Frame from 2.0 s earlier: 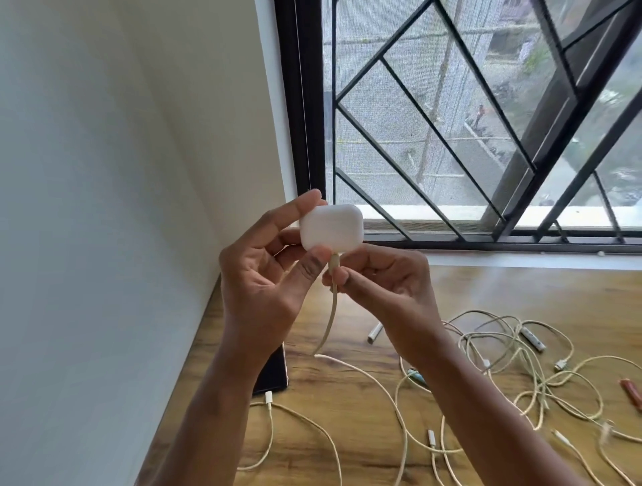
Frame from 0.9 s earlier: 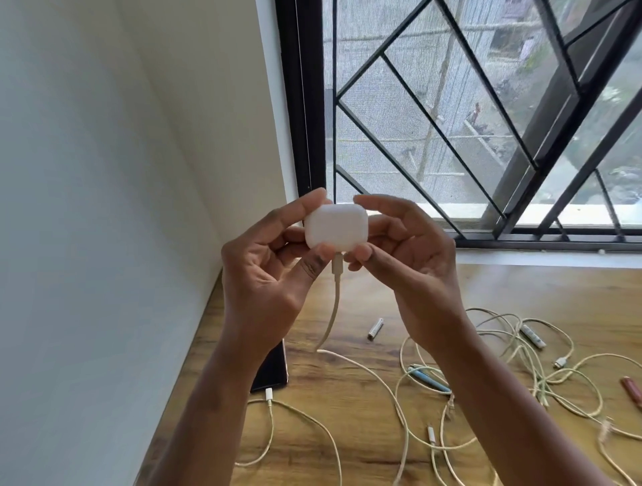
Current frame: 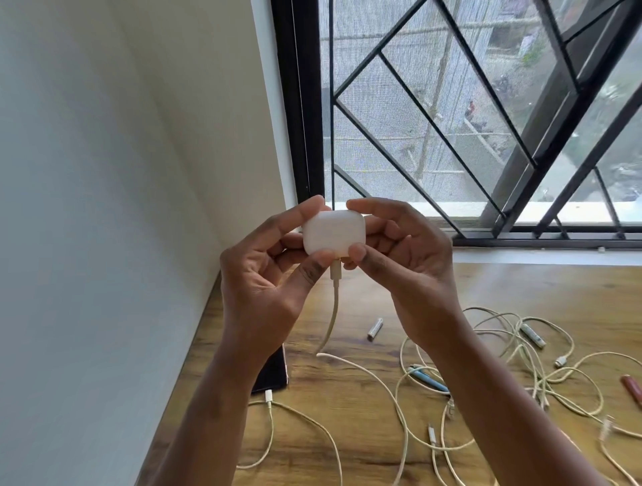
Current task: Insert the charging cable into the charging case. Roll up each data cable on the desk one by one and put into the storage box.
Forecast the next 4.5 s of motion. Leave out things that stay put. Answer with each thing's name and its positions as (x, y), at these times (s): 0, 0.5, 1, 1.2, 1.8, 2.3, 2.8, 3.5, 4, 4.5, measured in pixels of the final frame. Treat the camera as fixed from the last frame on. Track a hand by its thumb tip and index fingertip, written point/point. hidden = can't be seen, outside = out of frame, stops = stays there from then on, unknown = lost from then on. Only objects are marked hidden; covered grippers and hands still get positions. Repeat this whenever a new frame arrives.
white earbud charging case: (334, 233) (333, 233) (330, 235) (326, 238) (312, 287) (307, 308) stops
white charging cable: (363, 371) (364, 370) (360, 364) (360, 365) (353, 377) (353, 383) (356, 388) (377, 391) stops
left hand: (332, 254)/(312, 202) (328, 250)/(308, 202) (328, 255)/(309, 210) (325, 258)/(308, 215) (309, 305)/(305, 272) (301, 321)/(299, 296) (305, 322)/(304, 297) (368, 335)/(377, 321) (477, 393)/(492, 379) (589, 444)/(588, 424)
right hand: (351, 247)/(352, 210) (352, 246)/(350, 210) (346, 249)/(347, 214) (344, 249)/(344, 218) (323, 301)/(320, 274) (315, 313)/(313, 294) (321, 316)/(323, 295) (384, 328)/(383, 313) (504, 373)/(497, 358) outside/(638, 418)

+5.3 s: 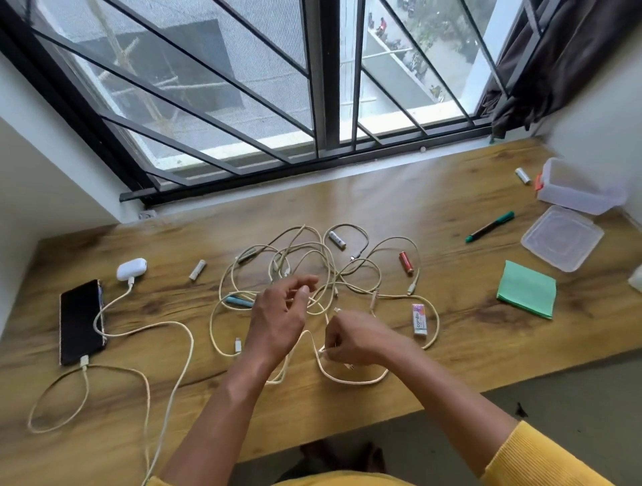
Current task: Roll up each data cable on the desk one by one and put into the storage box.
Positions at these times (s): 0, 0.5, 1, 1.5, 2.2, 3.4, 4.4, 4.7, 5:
cream data cable: (351, 383) (316, 269) (341, 206) (342, 153) (330, 191) (338, 153) (326, 109) (370, 150) (349, 176)
left hand: (303, 286)/(317, 276) (304, 259)/(322, 255) (338, 245)/(342, 241) (347, 163)/(348, 157) (331, 231)/(335, 226) (314, 148)/(330, 144) (242, 153)/(258, 176) (286, 233)/(279, 241) (313, 186)/(319, 199)
right hand: (326, 353)/(330, 350) (322, 265)/(319, 273) (373, 169)/(368, 177) (352, 235)/(335, 221) (359, 157)/(348, 172) (345, 194)/(336, 203) (362, 187)/(351, 170) (384, 152)/(371, 163) (357, 178)/(348, 187)

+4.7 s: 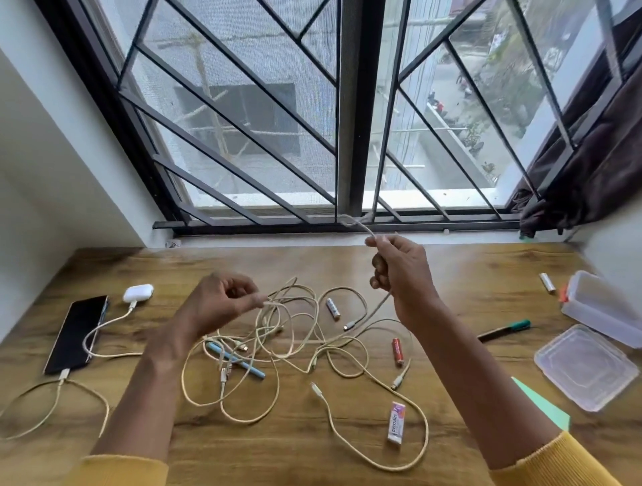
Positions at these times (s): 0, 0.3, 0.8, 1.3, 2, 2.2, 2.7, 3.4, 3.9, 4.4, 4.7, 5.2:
cream data cable: (369, 233) (342, 255) (323, 263) (338, 283) (340, 277) (353, 280) (330, 280) (352, 248) (352, 239) (324, 258) (323, 258) (371, 206)
left hand: (269, 298)/(262, 304) (301, 261)/(308, 272) (334, 270)/(344, 283) (331, 283)/(328, 300) (331, 292)/(339, 280) (350, 305)/(353, 296) (315, 290)/(319, 293) (311, 256)/(329, 257) (345, 293)/(354, 283) (297, 240)/(318, 205) (310, 228)/(316, 223) (330, 261)/(347, 259)
right hand: (381, 240)/(366, 247) (347, 261)/(337, 267) (357, 257)/(353, 251) (346, 287)/(340, 294) (350, 255)/(337, 229) (350, 257)/(340, 239) (330, 283)/(316, 278) (348, 235)/(320, 230) (345, 227)/(333, 217) (324, 267)/(313, 271) (321, 272)/(300, 273) (367, 199)/(356, 193)

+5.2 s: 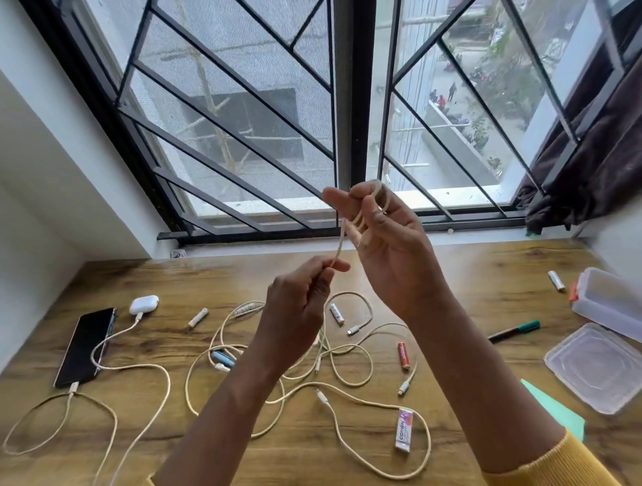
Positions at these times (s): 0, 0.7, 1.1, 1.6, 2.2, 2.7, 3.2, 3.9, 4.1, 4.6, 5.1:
cream data cable: (366, 212) (330, 261) (326, 264) (364, 212) (317, 291) (334, 251) (345, 240) (317, 277) (323, 248) (322, 254) (314, 256)
left hand: (328, 269)/(345, 266) (310, 256)/(325, 250) (327, 246)/(321, 255) (331, 278)/(339, 275) (319, 273)/(321, 265) (305, 257)/(317, 262) (327, 272)/(317, 284) (283, 242)/(297, 282) (305, 254)/(315, 256) (312, 242)/(320, 230) (320, 257)/(329, 233)
right hand: (361, 206)/(350, 201) (328, 271)/(322, 282) (332, 262)/(312, 288) (359, 228)/(340, 196) (337, 312)/(304, 293) (334, 248)/(304, 252) (348, 266)/(327, 239) (323, 302)/(285, 282) (324, 278)/(293, 248) (323, 275)/(302, 252) (316, 280)/(297, 270)

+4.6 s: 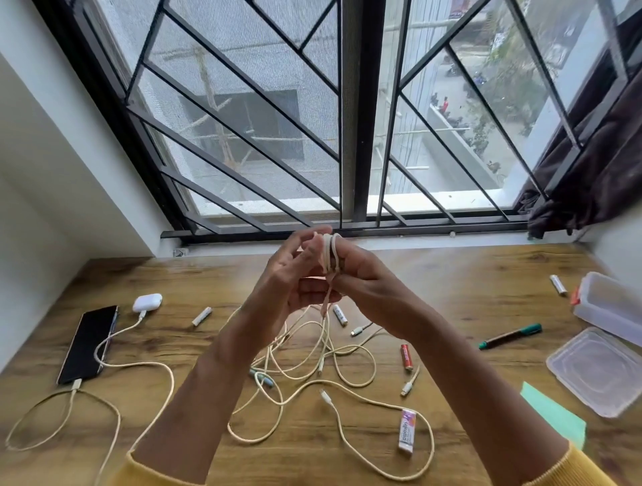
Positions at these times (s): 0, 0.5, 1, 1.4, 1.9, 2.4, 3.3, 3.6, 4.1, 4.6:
cream data cable: (330, 255) (323, 256) (317, 260) (317, 264) (317, 275) (313, 304) (301, 302) (303, 295) (304, 292) (306, 289)
left hand: (322, 243)/(328, 231) (329, 258)/(337, 234) (329, 263)/(331, 254) (329, 260)/(341, 258) (335, 268)/(334, 273) (320, 283)/(328, 286) (306, 270)/(302, 289) (291, 261)/(306, 286) (288, 257)/(321, 282) (287, 257)/(313, 282)
right hand: (331, 275)/(310, 252) (324, 280)/(305, 270) (320, 286)/(293, 269) (318, 289)/(305, 289) (324, 301)/(311, 297) (326, 305)/(300, 303) (313, 298)/(303, 294) (296, 301)/(302, 292) (310, 293)/(309, 287) (310, 286)/(316, 283)

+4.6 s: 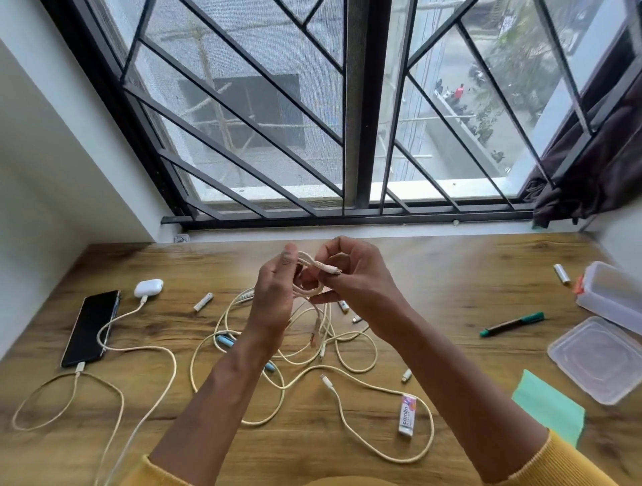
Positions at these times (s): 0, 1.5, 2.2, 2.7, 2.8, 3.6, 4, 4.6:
cream data cable: (309, 275) (323, 269) (329, 275) (285, 254) (284, 253) (309, 267) (315, 265) (315, 260)
left hand: (289, 242)/(316, 268) (312, 248)/(321, 268) (322, 252)/(323, 266) (265, 237)/(274, 257) (263, 235)/(276, 256) (295, 245)/(300, 270) (299, 241)/(305, 259) (301, 237)/(312, 259)
right hand: (313, 272)/(319, 268) (313, 266)/(320, 269) (327, 267)/(330, 233) (302, 282)/(309, 268) (294, 303)/(302, 279) (327, 266)/(317, 261) (324, 250)/(309, 259) (329, 249)/(327, 245)

